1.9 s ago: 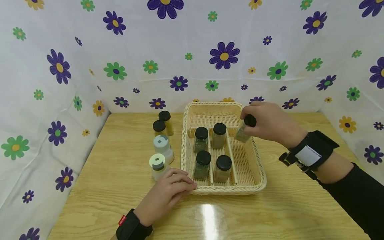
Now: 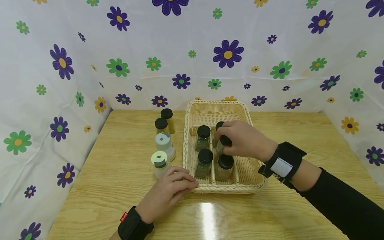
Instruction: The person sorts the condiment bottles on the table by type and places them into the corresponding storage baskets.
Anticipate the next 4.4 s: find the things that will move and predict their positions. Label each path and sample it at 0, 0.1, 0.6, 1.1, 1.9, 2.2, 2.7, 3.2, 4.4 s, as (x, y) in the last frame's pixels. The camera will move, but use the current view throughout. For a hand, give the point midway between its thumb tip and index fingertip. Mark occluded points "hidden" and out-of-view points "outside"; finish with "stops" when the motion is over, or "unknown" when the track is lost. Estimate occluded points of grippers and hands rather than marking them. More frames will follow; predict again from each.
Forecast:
left hand: (188, 184) (188, 183) (188, 183) (189, 184) (190, 183) (190, 183) (166, 159) (168, 157) (171, 155)
right hand: (213, 143) (213, 143) (211, 145) (210, 146) (253, 172) stops

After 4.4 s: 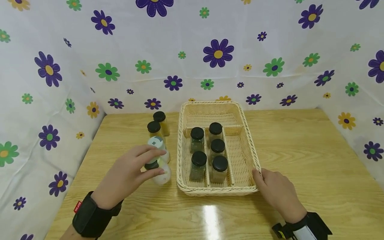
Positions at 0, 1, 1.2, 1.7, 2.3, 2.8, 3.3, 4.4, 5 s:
white shaker with pale green lid: (158, 171) (173, 132) (175, 125) (175, 115) (185, 111) (190, 110) (193, 112) (193, 116) (194, 117)
left hand: (161, 160) (176, 123) (178, 116) (178, 107) (187, 103) (193, 104) (197, 106) (197, 112) (197, 113)

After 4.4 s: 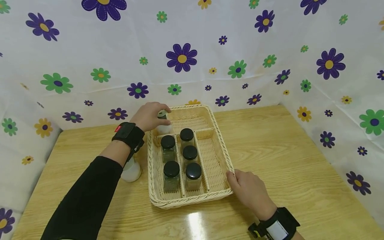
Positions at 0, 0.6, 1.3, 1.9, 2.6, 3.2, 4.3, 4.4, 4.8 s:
white shaker with pale blue lid: (131, 171) (131, 171) (131, 171) (131, 171) (131, 171) (125, 167) stops
left hand: (167, 118) (167, 120) (163, 116) (143, 125) (125, 155) (129, 157) (129, 159) (130, 159) (125, 156)

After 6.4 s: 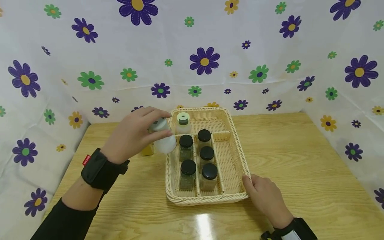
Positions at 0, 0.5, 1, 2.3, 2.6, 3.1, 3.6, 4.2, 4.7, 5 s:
white shaker with pale blue lid: (163, 135) (174, 129) (189, 121) (210, 113) (212, 113) (213, 117) (214, 118) stops
left hand: (167, 126) (178, 120) (192, 112) (212, 106) (214, 106) (216, 110) (216, 112) (215, 116) (214, 114) (206, 105)

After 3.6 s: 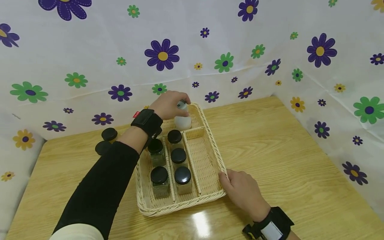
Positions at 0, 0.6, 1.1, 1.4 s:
left hand: (185, 110) (184, 113) (183, 112) (171, 104)

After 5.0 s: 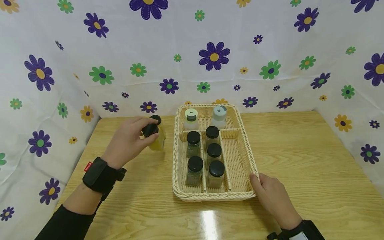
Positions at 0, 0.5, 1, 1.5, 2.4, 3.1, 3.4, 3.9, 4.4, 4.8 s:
black-lidded jar of yellow spice: (153, 137) (169, 133) (194, 131) (215, 130) (238, 129) (236, 133) (235, 135) (233, 137) stops
left hand: (155, 129) (170, 125) (194, 123) (216, 120) (239, 120) (236, 125) (235, 127) (233, 130) (232, 131) (231, 127)

